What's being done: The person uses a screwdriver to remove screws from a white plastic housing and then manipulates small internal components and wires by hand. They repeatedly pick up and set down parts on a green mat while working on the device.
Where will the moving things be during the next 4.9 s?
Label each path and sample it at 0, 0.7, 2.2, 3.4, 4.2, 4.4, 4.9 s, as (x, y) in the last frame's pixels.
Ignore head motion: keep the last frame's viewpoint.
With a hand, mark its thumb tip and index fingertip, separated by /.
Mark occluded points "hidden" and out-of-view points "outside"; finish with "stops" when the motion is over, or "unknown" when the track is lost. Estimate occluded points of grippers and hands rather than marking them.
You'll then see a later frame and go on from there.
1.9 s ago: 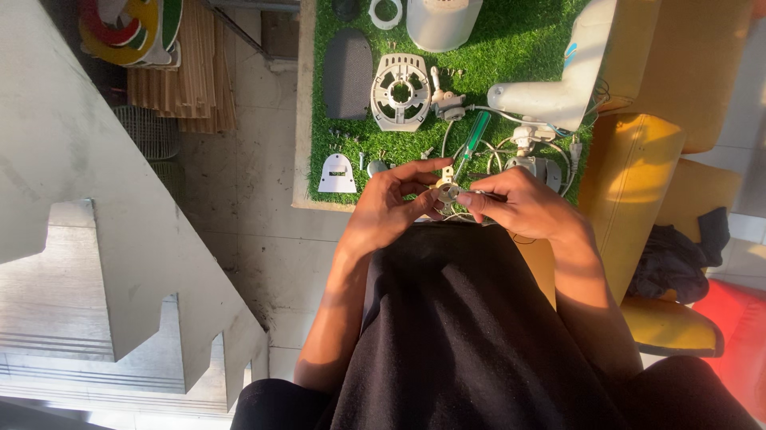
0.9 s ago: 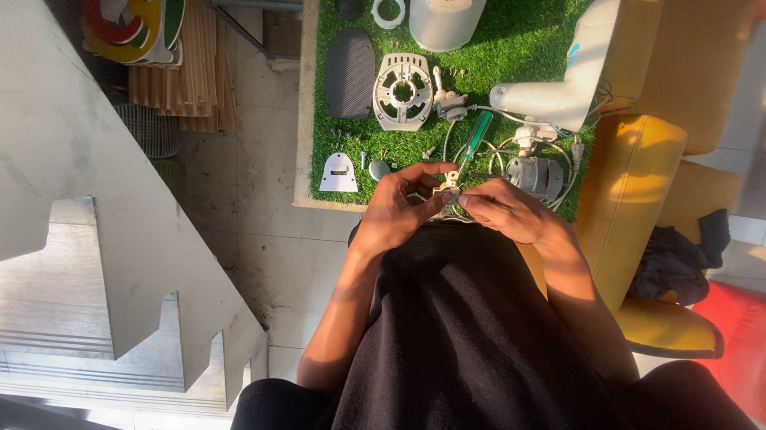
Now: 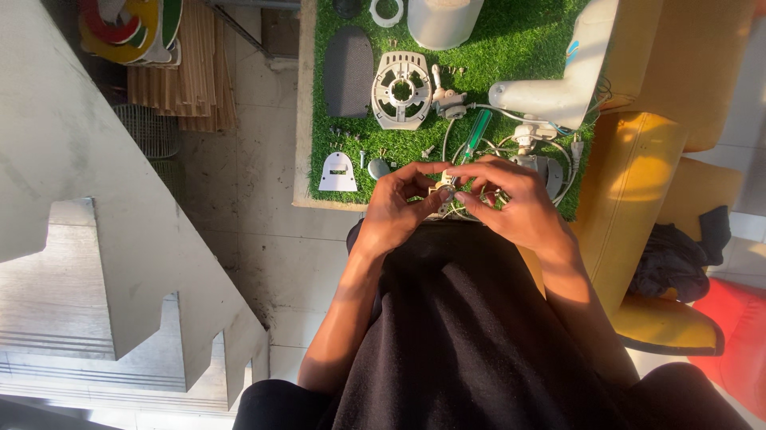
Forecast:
right hand: (461, 201)/(453, 169) (460, 196)/(462, 180) (459, 200)/(459, 184) (466, 203)/(467, 190) (467, 207)/(472, 194) (466, 209)/(471, 194) (464, 205)/(465, 193)

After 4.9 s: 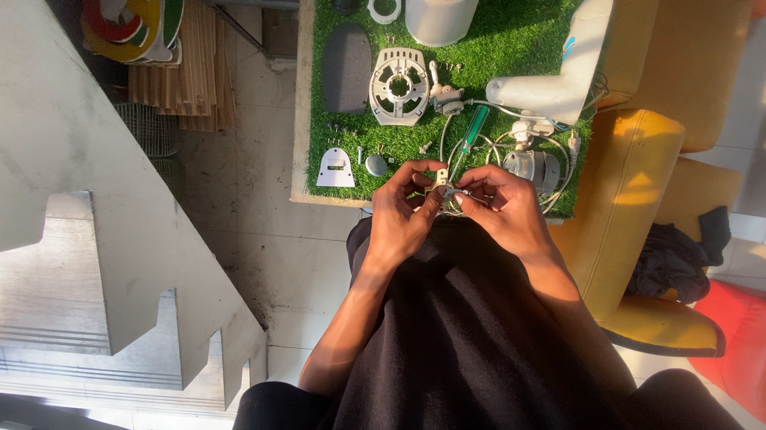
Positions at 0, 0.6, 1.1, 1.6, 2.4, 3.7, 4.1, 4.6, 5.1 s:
left hand: (445, 188)/(443, 165) (445, 187)/(444, 165) (439, 198)/(445, 165) (442, 193)/(446, 167) (439, 201)/(450, 172) (439, 198)/(451, 170) (435, 201)/(450, 169) (442, 197)/(448, 165) (437, 194)/(442, 162)
right hand: (459, 199)/(461, 187) (455, 192)/(454, 193) (455, 190)/(457, 193) (456, 192)/(459, 193) (456, 197)/(463, 199) (458, 198)/(461, 201) (459, 201)/(461, 206) (462, 195)/(469, 197) (462, 193)/(461, 193)

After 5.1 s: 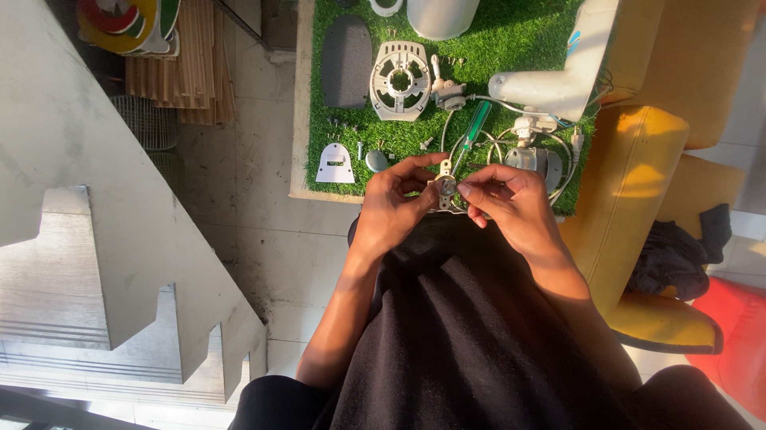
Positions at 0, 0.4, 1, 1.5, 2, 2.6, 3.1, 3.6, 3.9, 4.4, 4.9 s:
small white plastic gearbox housing: (445, 185) (445, 186) (444, 185) (439, 185) stops
right hand: (465, 188)/(463, 188) (469, 187)/(466, 182) (467, 187)/(464, 183) (483, 178)/(460, 175) (472, 190)/(458, 180) (466, 200)/(463, 192) (472, 191)/(467, 177) (468, 191)/(463, 180) (467, 190)/(463, 181) (478, 188)/(475, 183) (469, 187)/(464, 178)

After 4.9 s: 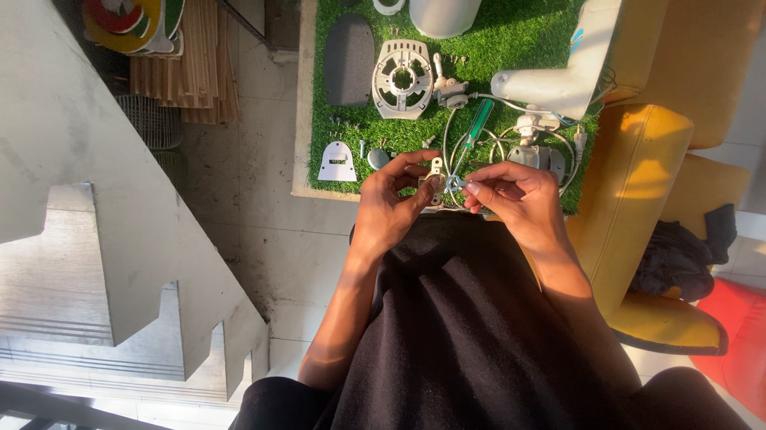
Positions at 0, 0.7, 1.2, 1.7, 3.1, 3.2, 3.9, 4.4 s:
small white plastic gearbox housing: (436, 183) (439, 183) (440, 180) (442, 180) (445, 183) (446, 183) (448, 179) (451, 178)

